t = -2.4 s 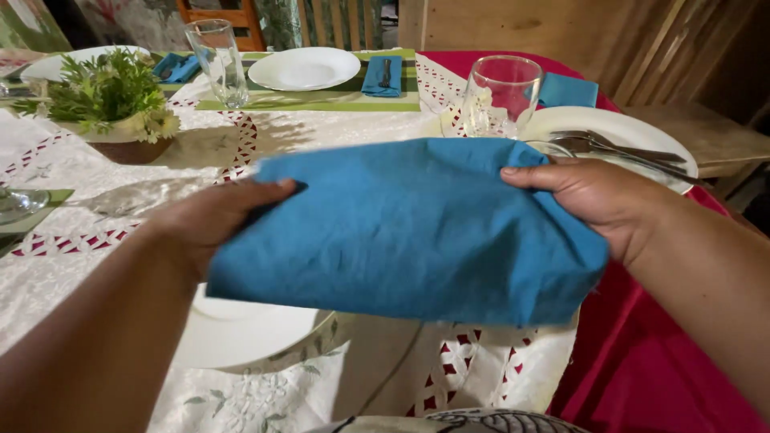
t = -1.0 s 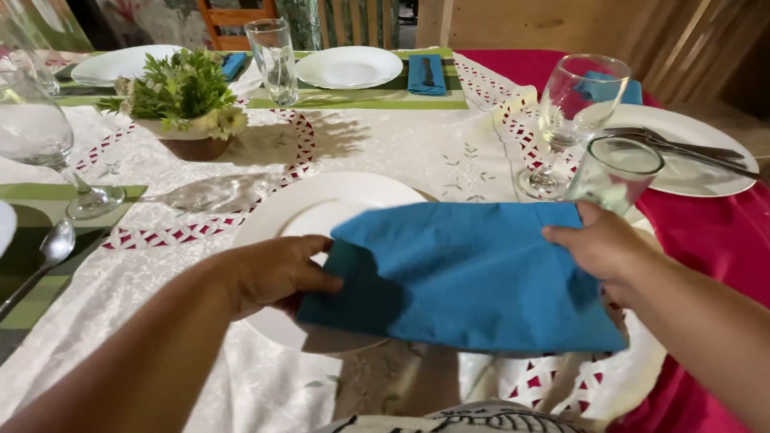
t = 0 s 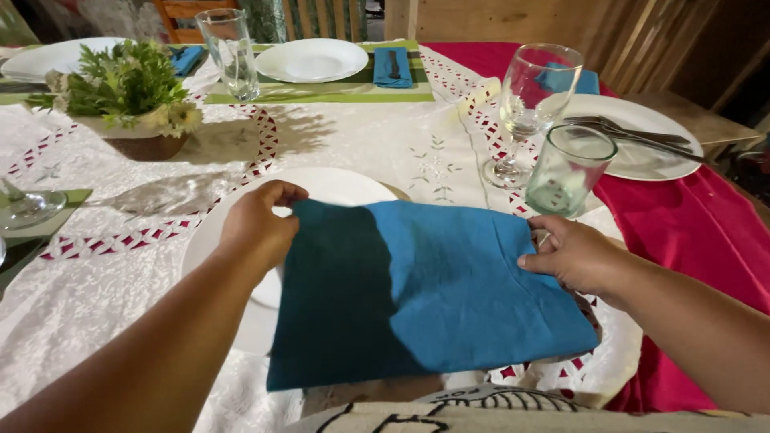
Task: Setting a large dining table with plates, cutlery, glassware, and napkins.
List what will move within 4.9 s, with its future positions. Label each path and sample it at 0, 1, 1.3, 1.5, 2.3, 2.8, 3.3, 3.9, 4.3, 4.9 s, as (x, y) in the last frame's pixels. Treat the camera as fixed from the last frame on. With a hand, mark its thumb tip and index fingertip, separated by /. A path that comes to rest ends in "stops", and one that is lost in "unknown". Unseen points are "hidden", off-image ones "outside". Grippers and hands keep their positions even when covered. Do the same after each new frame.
blue cloth napkin: (427, 289) (445, 286) (432, 289) (432, 288) (448, 281) (450, 285) (448, 287) (437, 276) (434, 267) (424, 268)
left hand: (292, 220)/(302, 196) (417, 300)/(414, 251) (413, 297)/(405, 245) (419, 272)/(403, 241) (401, 249)/(399, 256) (447, 198)/(444, 210) (416, 241)/(422, 215) (346, 254)/(328, 211) (323, 238)/(324, 198) (318, 237)/(324, 227)
right hand: (516, 262)/(528, 229) (501, 229)/(507, 218) (470, 268)/(463, 258) (471, 266)/(468, 257) (528, 217)/(520, 219) (499, 201)/(500, 182) (510, 208)/(517, 203) (524, 229)/(533, 212) (520, 219)/(524, 196) (515, 241)/(522, 229)

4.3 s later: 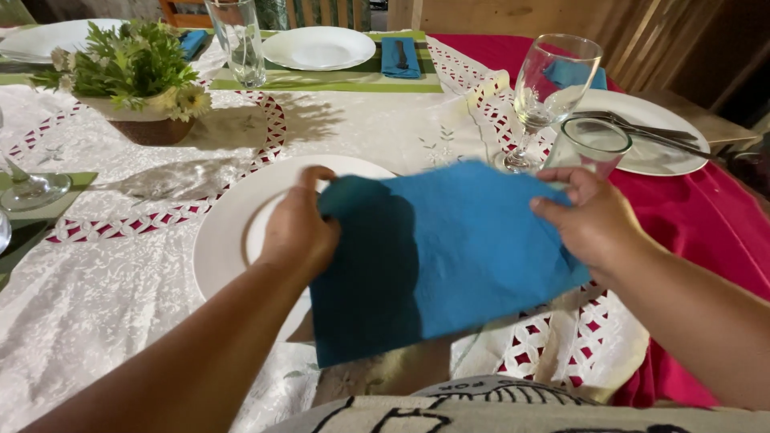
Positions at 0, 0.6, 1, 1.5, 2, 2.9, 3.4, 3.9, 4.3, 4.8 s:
blue cloth napkin: (443, 255) (432, 256) (427, 256) (416, 255) (401, 236) (401, 238) (392, 198) (383, 195) (385, 188) (399, 242)
left hand: (332, 224)/(333, 183) (327, 222)/(333, 212) (320, 207)/(309, 204) (334, 236)/(322, 218) (289, 216)/(292, 198) (269, 239)/(278, 216) (259, 203)/(262, 169) (248, 193)/(248, 181) (234, 166)/(241, 154) (273, 222)/(261, 207)
right hand: (530, 210)/(534, 187) (523, 232)/(530, 221) (523, 234)/(534, 223) (512, 246)/(519, 216) (504, 243)/(502, 217) (490, 185)/(478, 174) (494, 159)/(491, 131) (498, 169)/(504, 157) (514, 136)/(493, 131) (502, 211)/(495, 213)

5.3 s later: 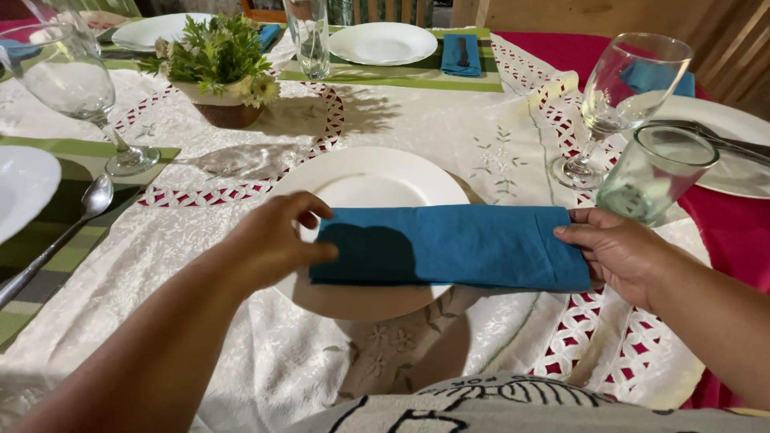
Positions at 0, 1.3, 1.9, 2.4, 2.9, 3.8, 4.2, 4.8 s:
left hand: (328, 248)/(319, 214) (330, 273)/(330, 260) (339, 284)/(335, 268) (334, 258)/(331, 251) (355, 281)/(337, 253) (332, 276)/(333, 259) (409, 251)/(394, 207) (440, 250)/(412, 204)
right hand: (560, 229)/(554, 223) (511, 293)/(493, 244) (513, 290)/(495, 246) (514, 261)/(508, 255) (518, 247)/(515, 248) (538, 262)/(522, 247) (500, 236)/(498, 195) (486, 252)/(499, 203)

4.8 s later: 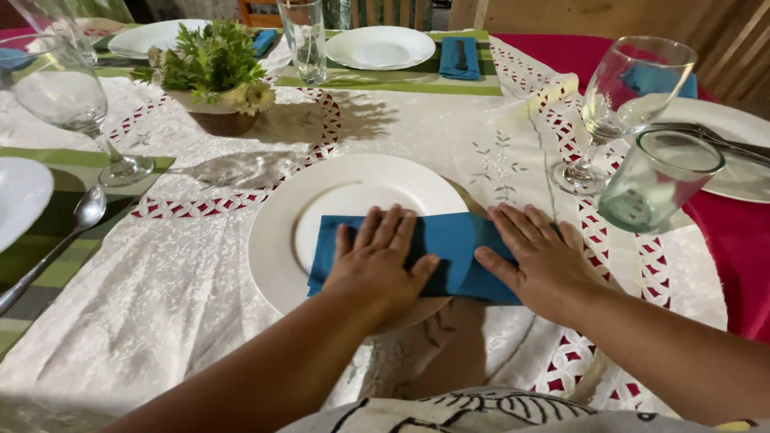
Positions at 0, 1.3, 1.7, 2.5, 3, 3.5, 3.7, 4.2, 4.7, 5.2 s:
blue cloth napkin: (448, 255) (426, 254) (441, 256) (434, 258) (441, 254) (483, 265) (489, 221) (479, 221) (447, 247) (449, 246)
left hand: (434, 258)/(406, 211) (393, 259)/(355, 207) (394, 259)/(357, 208) (395, 261)/(359, 209) (399, 260)/(358, 208) (447, 276)/(437, 275) (478, 278)/(462, 318) (416, 234)/(464, 255) (400, 175)/(434, 188) (405, 174)/(424, 189)
right hand: (481, 258)/(494, 208) (442, 269)/(453, 203) (500, 257)/(517, 205) (488, 263)/(500, 211) (472, 231)/(475, 189) (477, 221)/(481, 223) (492, 151)/(481, 158) (511, 122)/(488, 126) (495, 160)/(464, 148) (489, 165)/(469, 143)

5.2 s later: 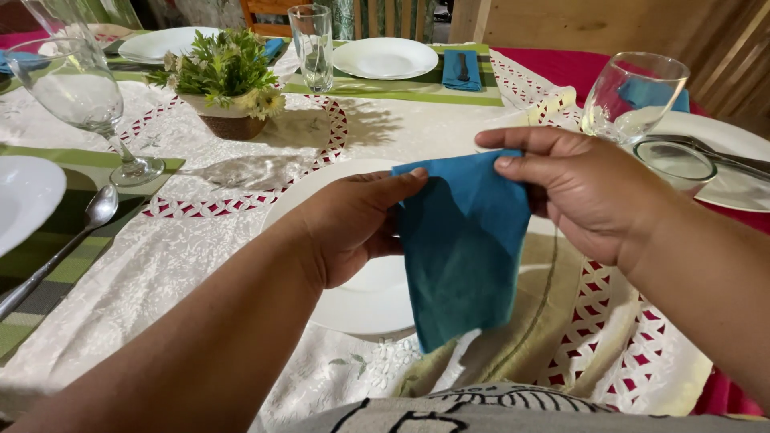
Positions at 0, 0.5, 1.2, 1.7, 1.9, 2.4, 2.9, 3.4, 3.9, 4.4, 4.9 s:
blue cloth napkin: (461, 241) (445, 232) (434, 221) (477, 215) (487, 207) (470, 248) (286, 218) (217, 235) (199, 236) stops
left hand: (420, 171)/(437, 187) (409, 154)/(415, 154) (432, 155)/(422, 156) (455, 204)/(449, 190) (437, 210)/(435, 206) (453, 221)/(425, 171) (268, 194)/(270, 198) (190, 212)/(178, 199) (258, 249)/(243, 207) (255, 247)/(243, 207) (251, 244)/(248, 204)
right hand: (500, 164)/(480, 144) (481, 189)/(472, 164) (478, 183)/(484, 166) (500, 156)/(488, 149) (520, 137)/(508, 134) (469, 178)/(457, 178) (408, 232)/(400, 220) (308, 234)/(309, 232) (315, 287)/(319, 232) (330, 321)/(290, 269) (346, 346)/(285, 305)

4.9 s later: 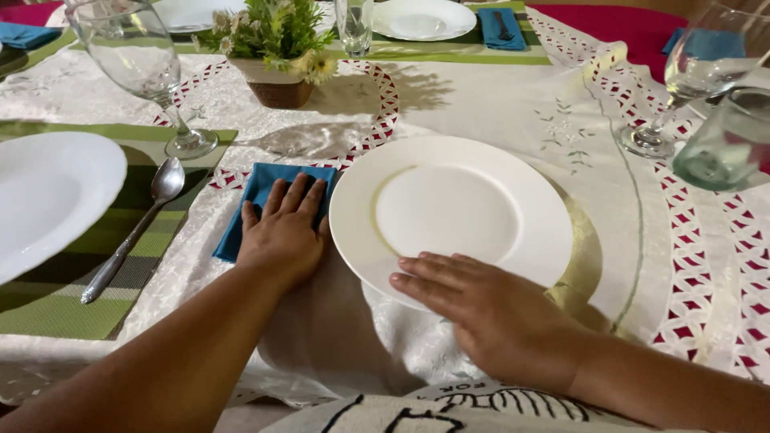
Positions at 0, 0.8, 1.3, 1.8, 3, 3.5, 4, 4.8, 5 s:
white wide-rimmed dinner plate: (450, 221) (450, 221) (450, 221) (450, 221) (468, 236) (427, 236) stops
left hand: (325, 221)/(316, 179) (320, 220)/(313, 192) (329, 225)/(309, 189) (324, 230)/(301, 194) (395, 214)/(345, 182) (648, 213)/(609, 144) (754, 239)/(698, 168) (745, 272)/(685, 221) outside/(762, 245)
right hand: (458, 321)/(395, 281) (463, 275)/(455, 227) (466, 282)/(457, 232) (479, 288)/(462, 234) (588, 248)/(591, 181) (738, 240)/(713, 220) outside outside outside

